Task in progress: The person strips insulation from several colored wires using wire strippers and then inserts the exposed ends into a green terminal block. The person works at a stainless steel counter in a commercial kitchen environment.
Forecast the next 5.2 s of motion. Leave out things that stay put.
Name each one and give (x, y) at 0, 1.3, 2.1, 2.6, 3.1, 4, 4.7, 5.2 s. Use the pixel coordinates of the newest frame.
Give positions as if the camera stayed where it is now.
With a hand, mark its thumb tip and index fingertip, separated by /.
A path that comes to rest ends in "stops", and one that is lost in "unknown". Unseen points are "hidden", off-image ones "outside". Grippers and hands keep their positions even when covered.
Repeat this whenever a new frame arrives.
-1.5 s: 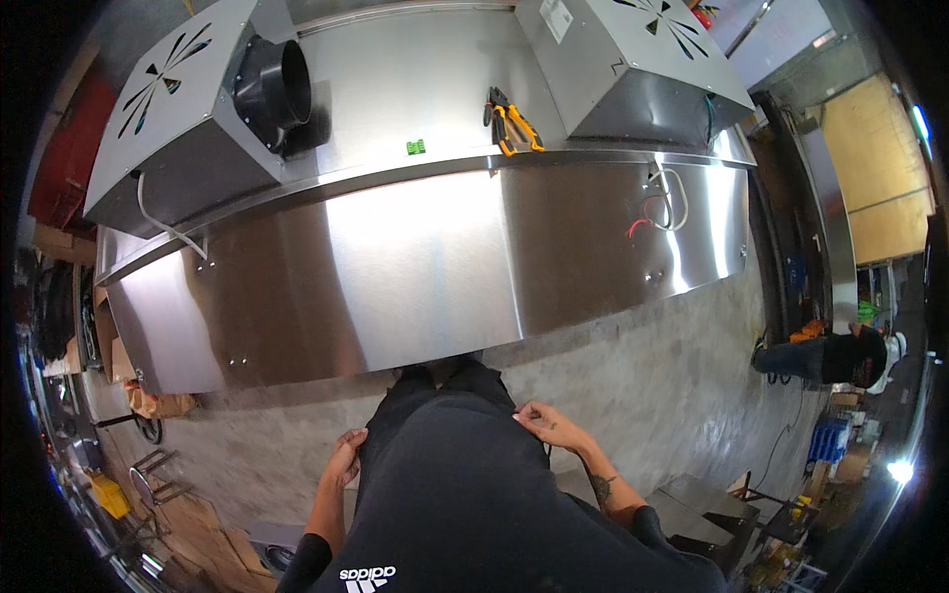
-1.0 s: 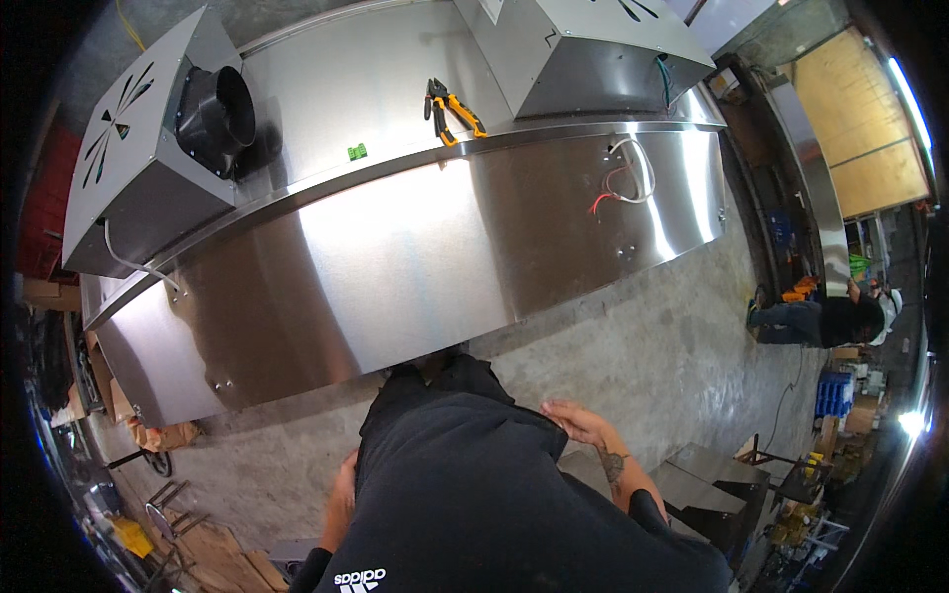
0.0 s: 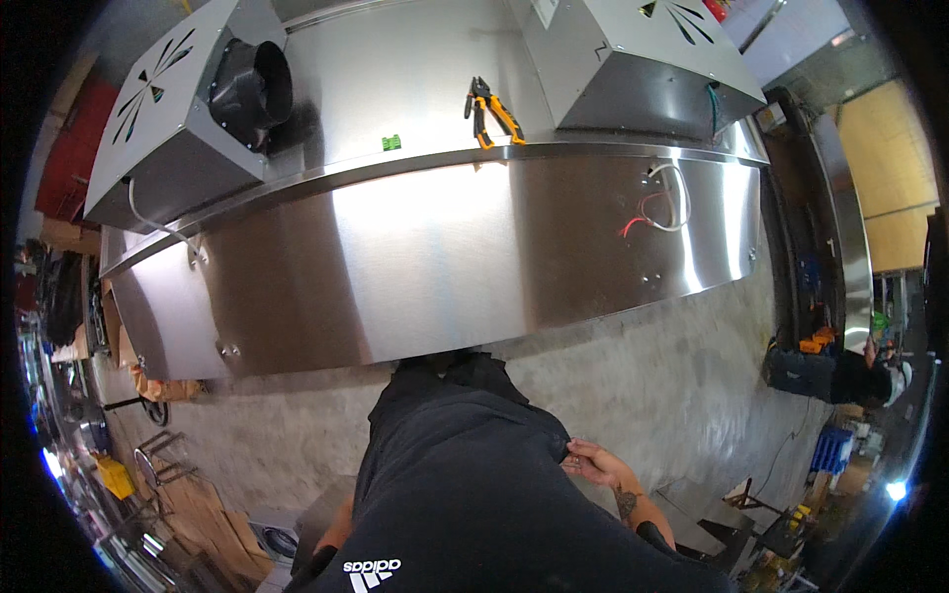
yellow and black pliers: (491, 113) (479, 104) (603, 279) (716, 357) (764, 308) (775, 193) (733, 115) (739, 124)
green terminal block: (391, 142) (399, 144) (385, 128) (688, 333) (742, 272) hidden (715, 124) (707, 125)
small screwdriver: (467, 105) hidden (591, 251) (722, 330) (760, 272) hidden (744, 126) (744, 126)
left hand: (381, 463)/(380, 466) (399, 151)/(398, 140) (387, 128)/(387, 123) (700, 315)/(701, 322) (765, 269)/(756, 277) (714, 118)/(695, 107) (724, 128)/(715, 110) (717, 195)/(711, 182)
right hand: (570, 445)/(568, 447) (465, 113)/(491, 100) (589, 277)/(595, 263) (712, 347)/(714, 338) (766, 295)/(762, 286) (778, 198)/(771, 206) (733, 126)/(736, 120) (717, 119)/(713, 118)

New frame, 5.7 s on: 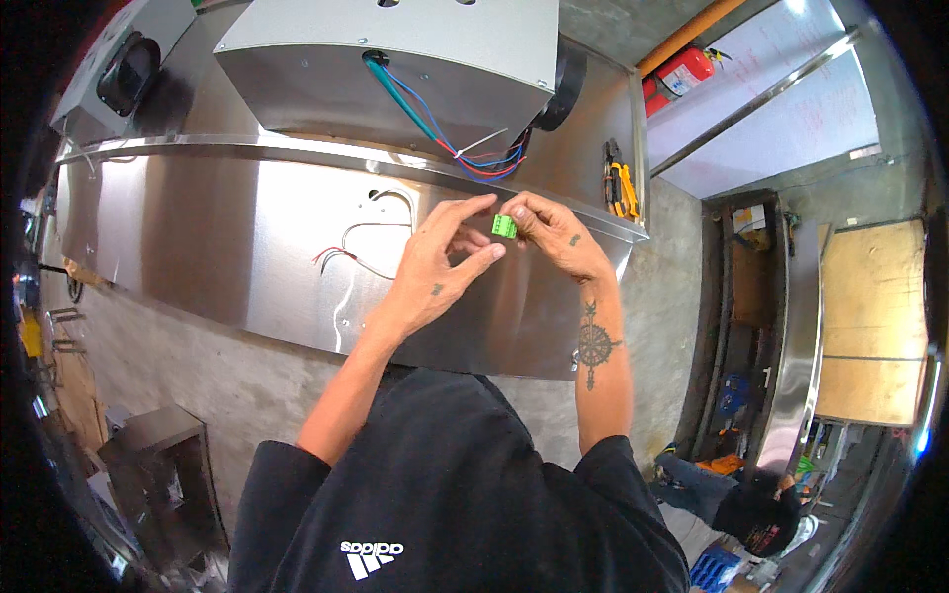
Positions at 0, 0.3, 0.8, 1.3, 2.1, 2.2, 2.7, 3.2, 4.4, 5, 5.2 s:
yellow and black pliers: (618, 179) (618, 179) (618, 179) (618, 179) (618, 179) (618, 179) (618, 179) (617, 170) (667, 217) (549, 226) (537, 203)
green terminal block: (504, 227) (501, 232) (485, 251) (559, 181) stops
white cable with colored wires: (374, 255) (374, 255) (374, 255) (374, 255) (374, 255) (374, 255) (374, 255) (397, 258) (426, 212) (449, 215) (461, 230)
left hand: (495, 250)/(489, 205) (503, 249)/(500, 214) (484, 281)/(470, 253) (351, 420)/(349, 416) (409, 418)/(408, 410) (405, 417)/(404, 410) (395, 362)/(390, 362) (360, 247)/(353, 253) (429, 224)/(429, 219) (446, 232)/(447, 220) (455, 240)/(454, 232)
right hand: (513, 205)/(502, 222) (508, 204)/(488, 224) (494, 237)/(479, 242) (567, 170)/(573, 165) (505, 415)/(504, 406) (502, 417)/(502, 407) (507, 398)/(507, 393) (605, 178)/(627, 177) (668, 238)/(663, 203) (529, 226)/(520, 225) (499, 211)/(504, 200)

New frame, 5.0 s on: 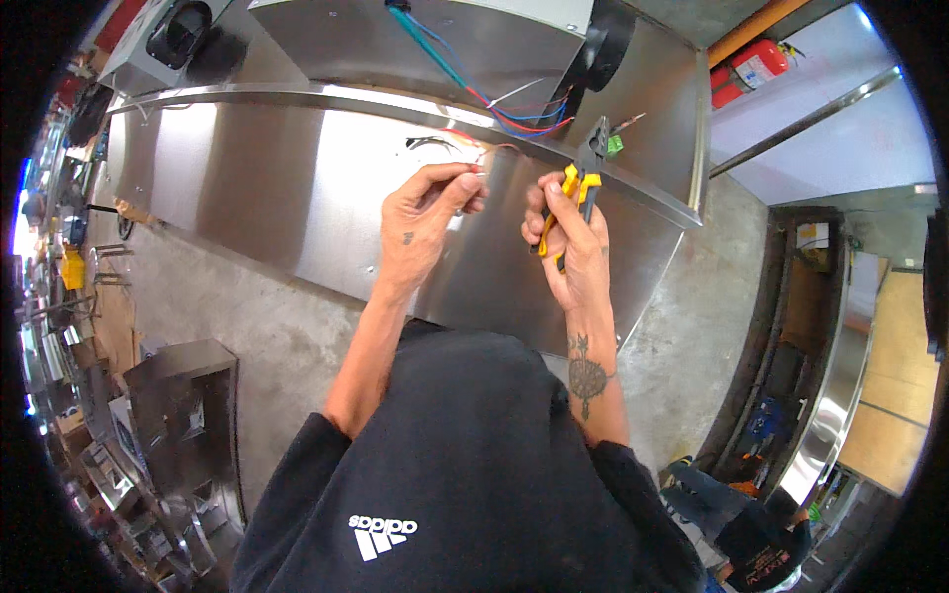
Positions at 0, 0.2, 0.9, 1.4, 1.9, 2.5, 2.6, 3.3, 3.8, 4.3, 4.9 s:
yellow and black pliers: (578, 185) (566, 158) (574, 176) (539, 219) (582, 262) (497, 235) (498, 234) (497, 239) (498, 238) (498, 238) (499, 230)
white cable with colored wires: (469, 163) (481, 180) (472, 180) (460, 166) (461, 175) (471, 190) (471, 194) (467, 204) stops
left hand: (468, 182)/(473, 171) (478, 192)/(480, 185) (482, 191)/(477, 183) (475, 184)/(474, 176) (477, 187)/(476, 185) (484, 197)/(480, 190) (485, 200)/(480, 191) (484, 211)/(482, 201) (483, 210)/(479, 202) (481, 215)/(478, 205) (482, 208)/(478, 197)
right hand: (558, 183)/(550, 182) (524, 163)/(533, 154) (533, 175)/(537, 167) (533, 215)/(502, 207) (592, 254)/(547, 232) (489, 239)/(486, 243) (488, 239)/(490, 246) (487, 241)/(487, 247) (487, 241)/(494, 242) (486, 242)/(496, 236) (481, 232)/(490, 233)

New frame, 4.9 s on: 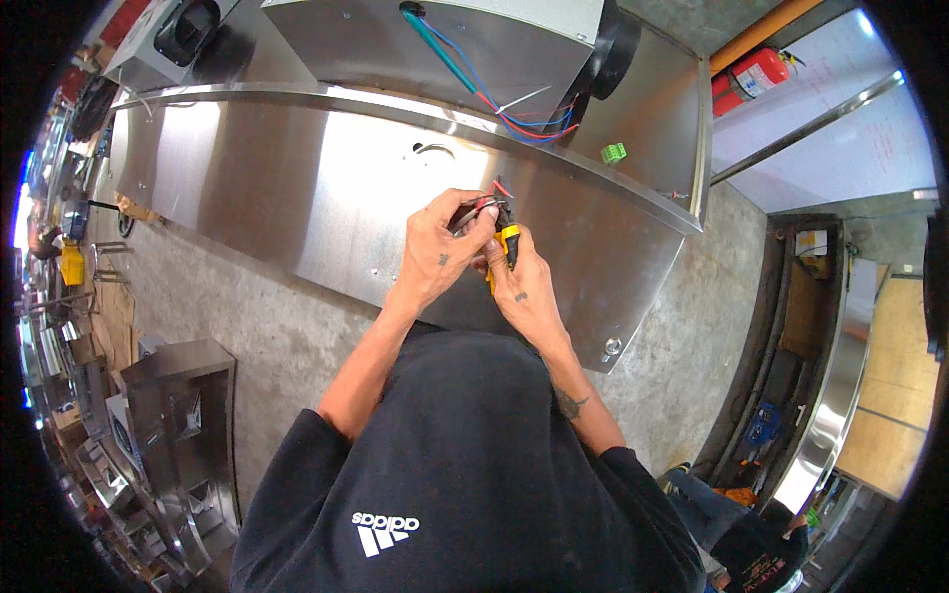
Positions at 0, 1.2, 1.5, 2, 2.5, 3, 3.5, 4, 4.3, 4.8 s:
yellow and black pliers: (506, 234) (506, 221) (504, 219) (510, 216) (518, 216) (651, 174) (668, 169) (677, 148) (599, 168) (567, 183)
white cable with colored wires: (472, 211) (474, 201) (473, 199) (478, 200) (475, 195) (467, 170) (482, 171) (484, 172) (494, 175) (486, 183)
thin brown wire piece: hidden hidden hidden hidden hidden hidden (602, 132) (656, 129) (645, 145) (645, 145)
left hand: (490, 212)/(485, 201) (491, 199)/(488, 196) (488, 196)/(486, 195) (494, 202)/(492, 207) (508, 202)/(470, 215) (477, 181)/(491, 180) (486, 179)/(485, 183) (488, 178)/(494, 183) (497, 181)/(499, 185) (500, 186)/(502, 185)
right hand: (487, 236)/(496, 237) (493, 228)/(505, 209) (487, 229)/(500, 210) (506, 229)/(515, 201) (509, 226)/(524, 202) (659, 154)/(637, 158) (642, 166)/(659, 160) (662, 156)/(681, 147) (568, 172)/(588, 161) (525, 183)/(551, 166)

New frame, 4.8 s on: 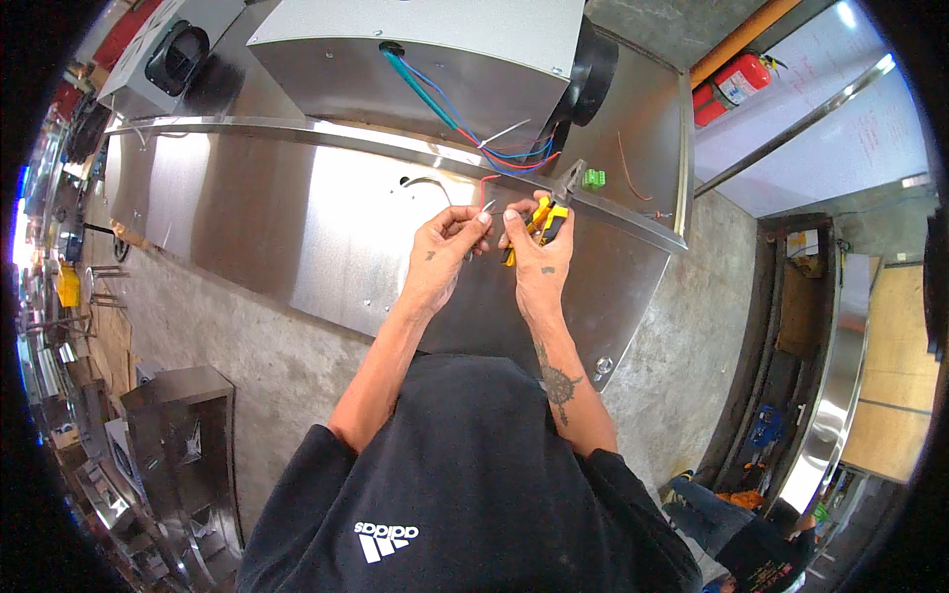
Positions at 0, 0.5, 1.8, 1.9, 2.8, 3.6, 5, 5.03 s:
yellow and black pliers: (550, 212) (548, 220) (513, 262) (513, 262) (515, 254) stops
white cable with colored wires: (472, 216) (474, 219) (482, 222) (483, 222) (482, 237) (480, 234) (485, 228) (485, 228)
left hand: (485, 219)/(487, 217) (492, 221)/(490, 217) (498, 220)/(492, 212) (498, 222)/(492, 212) (498, 235)/(495, 228) (501, 226)/(495, 223) (509, 231)/(498, 226) (508, 230)/(499, 225)
right hand: (509, 214)/(534, 196) (511, 223)/(532, 206) (502, 270)/(504, 269) (500, 271)/(501, 272) (497, 262)/(499, 261) (496, 253)/(503, 251) (502, 253)/(510, 250) (503, 252)/(511, 249)

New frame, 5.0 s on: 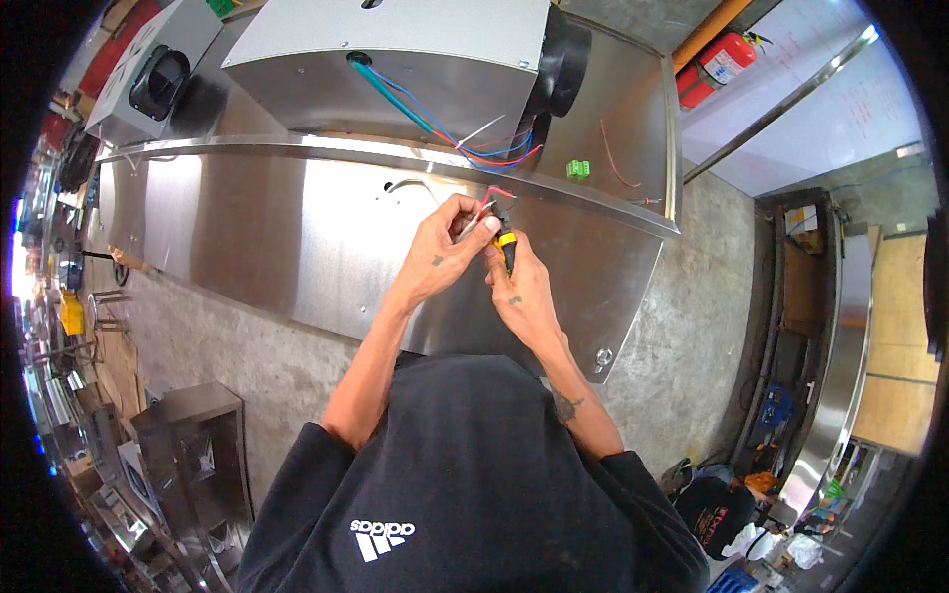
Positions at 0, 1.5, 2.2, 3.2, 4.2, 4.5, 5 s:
left hand: (493, 222)/(484, 217) (494, 217)/(474, 227) (478, 211)/(471, 203) (503, 224)/(486, 230) (477, 214)/(471, 206) stops
right hand: (490, 244)/(499, 241) (487, 244)/(493, 236) (481, 238)/(492, 220) stops

